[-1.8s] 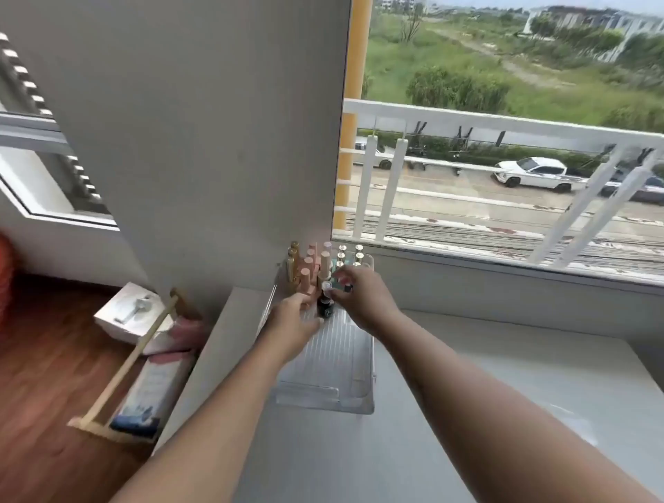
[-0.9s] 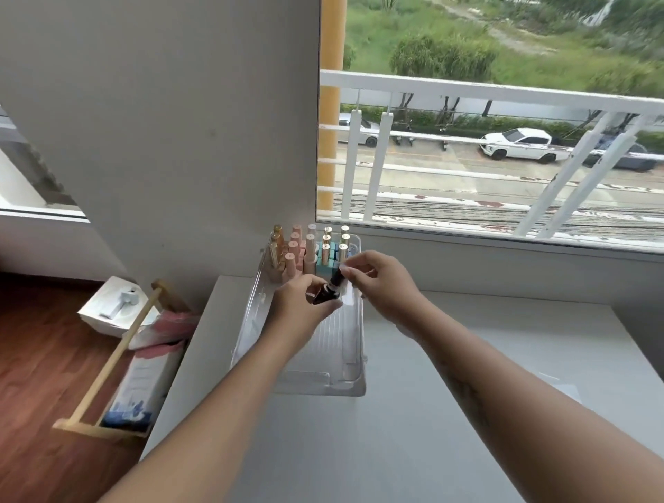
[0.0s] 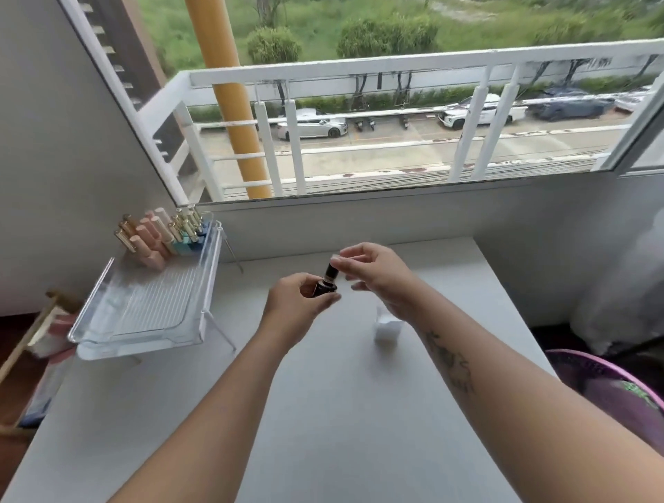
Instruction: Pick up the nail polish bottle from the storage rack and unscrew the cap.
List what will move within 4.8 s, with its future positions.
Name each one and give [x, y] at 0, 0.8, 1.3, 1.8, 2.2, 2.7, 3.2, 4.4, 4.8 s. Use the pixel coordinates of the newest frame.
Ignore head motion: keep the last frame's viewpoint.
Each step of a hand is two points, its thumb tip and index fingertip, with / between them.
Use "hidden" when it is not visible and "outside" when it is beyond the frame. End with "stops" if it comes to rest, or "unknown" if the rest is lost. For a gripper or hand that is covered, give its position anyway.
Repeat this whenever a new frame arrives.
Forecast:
black nail polish bottle: [324, 289] [353, 313] [355, 314] [355, 316] [348, 316] [347, 317] [338, 320] [277, 317] [268, 320]
black nail polish cap with brush: [332, 272] [367, 298] [368, 300] [368, 301] [362, 302] [360, 304] [351, 306] [310, 302] [304, 320]
left hand: [338, 297]/[330, 288] [366, 323]/[359, 311] [368, 324]/[360, 312] [367, 328]/[360, 314] [360, 327]/[354, 315] [360, 328]/[354, 315] [352, 331]/[345, 317] [289, 330]/[286, 315] [278, 332]/[276, 316]
right hand: [331, 261]/[337, 258] [370, 288]/[369, 281] [370, 288]/[370, 286] [369, 288]/[366, 285] [359, 287]/[365, 292] [359, 292]/[363, 295] [351, 293]/[356, 298] [319, 301]/[311, 295] [314, 328]/[303, 321]

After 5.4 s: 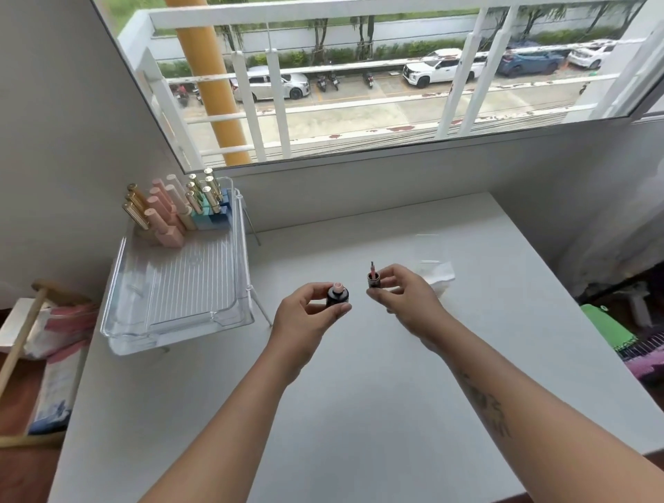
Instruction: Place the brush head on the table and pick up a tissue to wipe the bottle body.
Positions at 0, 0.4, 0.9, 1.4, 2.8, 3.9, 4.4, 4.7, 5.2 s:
black nail polish bottle: [337, 296] [330, 297] [327, 300] [326, 303] [408, 293] [445, 291] [446, 293] [446, 293] [449, 287]
white tissue pad: hidden hidden hidden hidden [458, 254] [462, 275] [468, 284] [464, 285] [470, 273]
left hand: [350, 306]/[343, 289] [339, 308]/[332, 287] [336, 312]/[329, 294] [336, 314]/[329, 296] [419, 298]/[413, 284] [461, 299]/[452, 282] [461, 305]/[455, 288] [463, 305]/[453, 289] [441, 279]/[444, 297]
right hand: [368, 289]/[371, 283] [366, 293]/[367, 289] [371, 295]/[366, 292] [373, 305]/[375, 291] [469, 255]/[470, 257] [465, 276]/[458, 277] [467, 277]/[464, 287] [468, 286]/[465, 286] [479, 270]/[466, 277]

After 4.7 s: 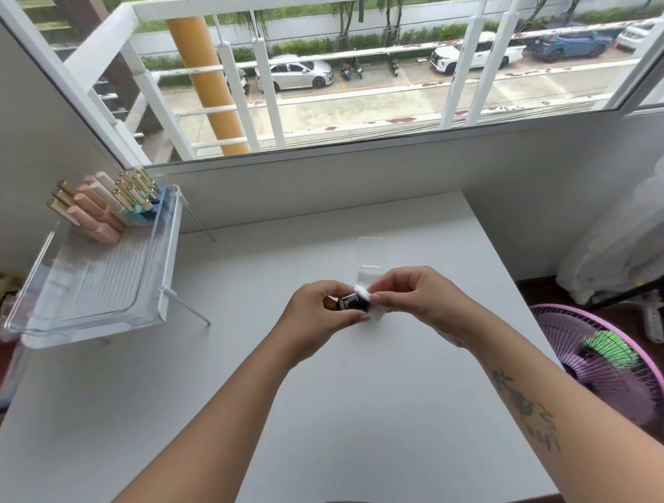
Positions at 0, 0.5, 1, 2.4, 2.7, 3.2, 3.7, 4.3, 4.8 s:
black nail polish bottle: [353, 303] [359, 297] [359, 290] [364, 284] [365, 287] [364, 285] [362, 291] stops
white tissue pad: [366, 297] [369, 284] [381, 283] stops
left hand: [368, 317]/[362, 299] [348, 288]/[356, 306] [353, 291]/[356, 291] [362, 293]/[362, 282] [356, 274]/[363, 290] [359, 296]/[359, 280] [345, 269]/[361, 300] [344, 262]/[357, 278] [356, 275]/[361, 294]
right hand: [369, 298]/[368, 298] [370, 283]/[372, 287] [388, 279]/[375, 285] [383, 285]/[379, 278] [383, 287]/[381, 280] [381, 284]/[378, 277] stops

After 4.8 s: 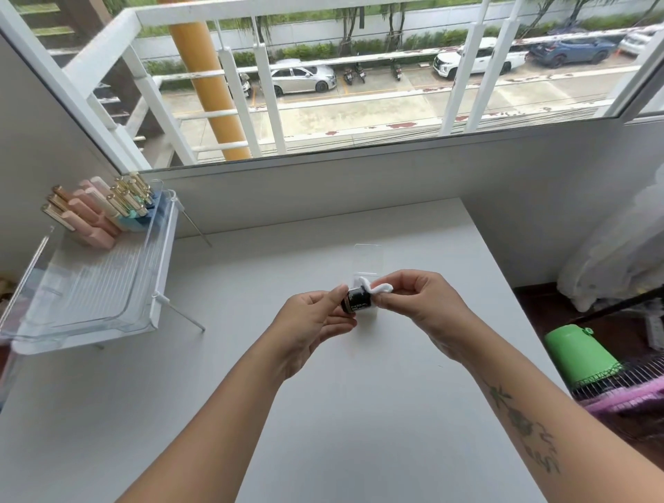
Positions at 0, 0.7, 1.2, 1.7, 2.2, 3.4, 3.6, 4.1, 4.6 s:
left hand: [348, 284]/[354, 303] [347, 289]/[356, 306] [351, 311]/[351, 286] [346, 315]/[349, 292] [350, 314]/[350, 293] [349, 309]/[351, 295] [351, 303]/[353, 294] [346, 291]/[356, 301] [342, 284]/[347, 277]
right hand: [371, 295]/[370, 288] [371, 293]/[370, 289] [373, 298]/[369, 292] [371, 294]/[370, 300] [373, 280]/[370, 289] [378, 283]/[372, 284] [372, 300]/[367, 289] [366, 298]/[367, 298] [366, 293]/[366, 288]

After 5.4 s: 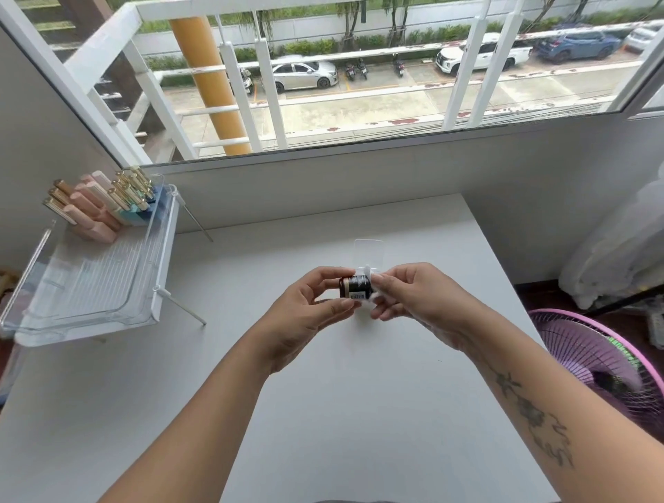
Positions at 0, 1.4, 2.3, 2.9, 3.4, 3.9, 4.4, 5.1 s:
black nail polish bottle: [356, 287] [357, 291] [356, 295] [340, 292] [339, 289] [335, 286] [328, 290] [326, 309]
white tissue pad: [371, 280] [373, 277] [370, 269] [352, 281] [355, 282] [353, 275] [335, 281] [343, 294]
left hand: [352, 303]/[357, 276] [357, 306]/[362, 282] [357, 315]/[357, 297] [352, 307]/[346, 288] [347, 301]/[346, 291] [334, 291]/[348, 287] [337, 301]/[332, 285] [333, 328]/[323, 304]
right hand: [372, 275]/[369, 297] [369, 272]/[373, 291] [376, 265]/[368, 271] [362, 289]/[350, 285] [369, 286]/[355, 282] [369, 277]/[354, 270] [353, 285]/[339, 280] [347, 283]/[338, 294]

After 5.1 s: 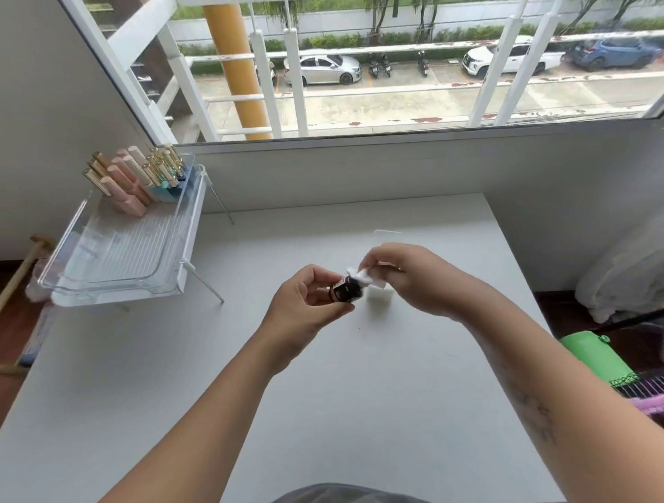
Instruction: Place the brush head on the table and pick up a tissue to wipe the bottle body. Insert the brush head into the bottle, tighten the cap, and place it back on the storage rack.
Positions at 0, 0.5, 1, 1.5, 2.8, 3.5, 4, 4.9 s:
black nail polish bottle: [345, 290] [307, 289] [243, 308] [221, 319] [255, 291] [281, 305] [282, 302] [288, 308]
black nail polish cap with brush: hidden hidden [318, 283] [318, 283] [298, 265] [303, 289] [297, 295] [298, 301]
white tissue pad: [363, 277] [328, 282] [310, 315] [307, 336] stops
left hand: [350, 309]/[342, 286] [315, 303]/[305, 288] [248, 322]/[242, 310] [223, 331]/[221, 321] [259, 305]/[253, 288] [284, 321]/[280, 299] [286, 317]/[281, 296] [293, 322]/[286, 301]
right hand: [368, 266]/[358, 277] [334, 279]/[322, 287] [327, 306]/[319, 312] [332, 312]/[334, 310] [299, 271]/[294, 262] [302, 290]/[297, 284] [298, 295]/[301, 288] [293, 289]/[310, 295]

